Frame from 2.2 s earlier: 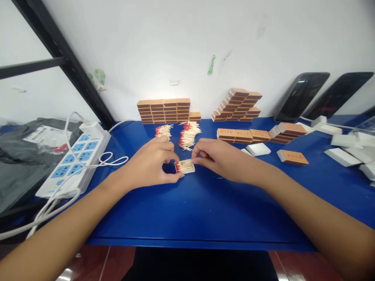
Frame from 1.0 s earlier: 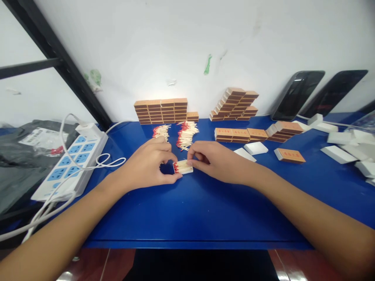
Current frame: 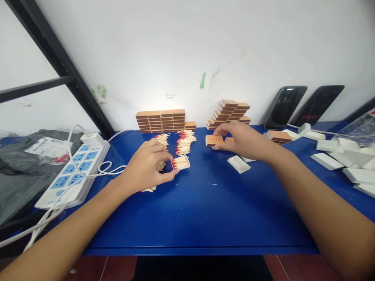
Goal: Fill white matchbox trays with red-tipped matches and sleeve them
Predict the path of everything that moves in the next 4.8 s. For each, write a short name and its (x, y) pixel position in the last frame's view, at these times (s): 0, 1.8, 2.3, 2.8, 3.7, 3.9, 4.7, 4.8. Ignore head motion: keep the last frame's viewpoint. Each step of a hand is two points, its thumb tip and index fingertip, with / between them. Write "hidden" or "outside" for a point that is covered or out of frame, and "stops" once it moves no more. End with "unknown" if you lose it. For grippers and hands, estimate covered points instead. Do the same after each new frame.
orange matchbox sleeve: (214, 140) (234, 140) stops
closed orange matchbox: (281, 162) (281, 162) (291, 151) (300, 141) (293, 145) stops
orange matchbox sleeve: (251, 142) (251, 142) (251, 142) (251, 142) (251, 142) (250, 141) (206, 161) (204, 163)

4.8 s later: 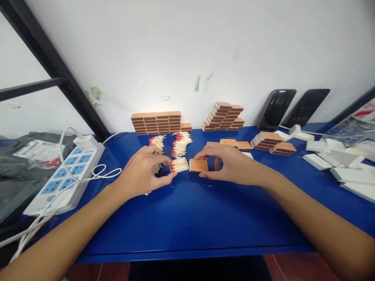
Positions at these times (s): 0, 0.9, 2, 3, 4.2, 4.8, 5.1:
orange matchbox sleeve: (199, 165) (189, 167) (300, 137) hidden (289, 145) stops
white matchbox tray: (233, 165) (233, 165) (233, 165) (233, 165) (233, 165) (232, 165) (210, 168)
left hand: (174, 172)/(171, 164) (178, 179)/(175, 166) (180, 184)/(175, 167) (179, 180)/(173, 164) (173, 165)/(170, 160) (167, 157)/(167, 152) (177, 171)/(174, 159)
right hand: (199, 175)/(195, 163) (190, 177)/(187, 163) (302, 143)/(303, 131) (247, 157)/(250, 151) (326, 171)/(329, 163) (229, 164)/(239, 158) (210, 176)/(206, 164)

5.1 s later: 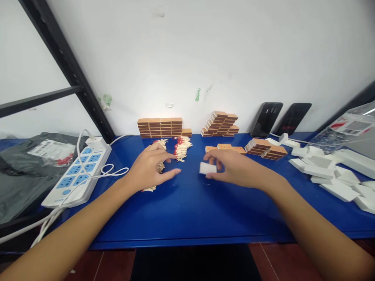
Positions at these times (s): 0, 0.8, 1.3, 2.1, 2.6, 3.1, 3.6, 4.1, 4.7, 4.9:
white matchbox tray: (208, 169) (186, 177) (181, 174) stops
small bunch of red-tipped matches: hidden hidden hidden hidden hidden hidden (189, 161) (189, 161) (194, 162) (198, 162)
left hand: (179, 170)/(177, 160) (183, 184)/(180, 176) (180, 181)/(176, 174) stops
right hand: (208, 176)/(205, 165) (182, 161)/(186, 163) (185, 160)/(185, 163) (185, 169)/(187, 172) (189, 161)/(191, 164) (184, 171)/(183, 174) (195, 160)/(195, 160) (193, 163)/(193, 161) (200, 160)/(203, 163) (204, 159)/(206, 163)

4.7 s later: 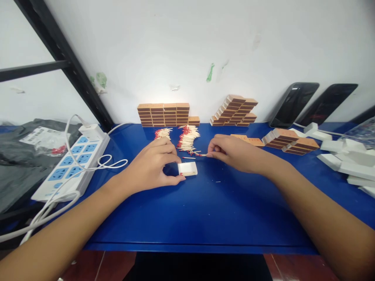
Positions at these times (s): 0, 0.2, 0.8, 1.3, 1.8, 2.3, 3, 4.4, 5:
small bunch of red-tipped matches: (202, 155) (207, 155) (190, 171) (191, 171) (189, 171) (189, 172) (189, 173) hidden hidden
right hand: (209, 152)/(212, 156) (214, 151)/(217, 156) (195, 168)/(198, 171) (193, 166)/(196, 170) (198, 170)/(200, 173) (194, 163)/(195, 166) (205, 155)/(199, 157) (201, 150)/(199, 150) (200, 157)/(202, 161)

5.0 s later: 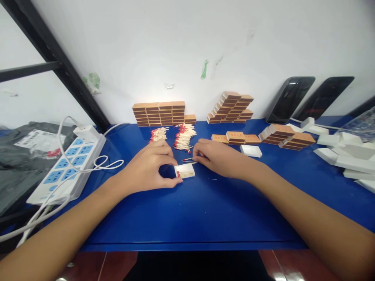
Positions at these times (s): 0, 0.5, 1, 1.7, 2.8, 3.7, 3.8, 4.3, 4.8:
small bunch of red-tipped matches: (190, 161) (190, 163) (195, 164) (192, 167) (186, 172) (185, 172) hidden hidden hidden
small bunch of red-tipped matches: hidden hidden hidden hidden hidden (186, 150) (188, 152) (200, 157) (203, 157)
right hand: (197, 156)/(198, 160) (191, 161)/(195, 164) (197, 155)/(202, 160) (193, 167)/(200, 170) (189, 171)/(193, 171) (195, 152)/(195, 154) (195, 152)/(197, 155) (206, 156)/(211, 159) (210, 157)/(213, 159)

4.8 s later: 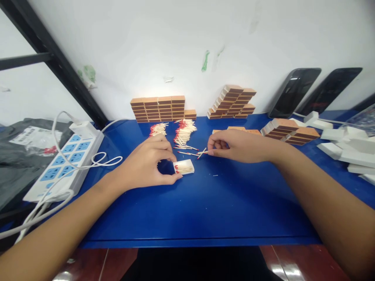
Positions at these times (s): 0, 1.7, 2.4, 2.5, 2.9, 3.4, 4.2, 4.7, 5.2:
small bunch of red-tipped matches: (203, 153) (203, 163) (203, 163) (203, 163) (199, 164) (199, 165) (183, 168) (185, 167) hidden
red-tipped match: hidden hidden hidden hidden hidden hidden (212, 146) (213, 147) (204, 159)
right hand: (210, 153)/(213, 155) (215, 154)/(219, 153) (205, 158)/(210, 159) (203, 158)/(207, 159) (201, 164)/(206, 165) (201, 164)/(206, 169) (189, 165)/(190, 168) (219, 146)/(210, 146) (207, 157)/(210, 160)

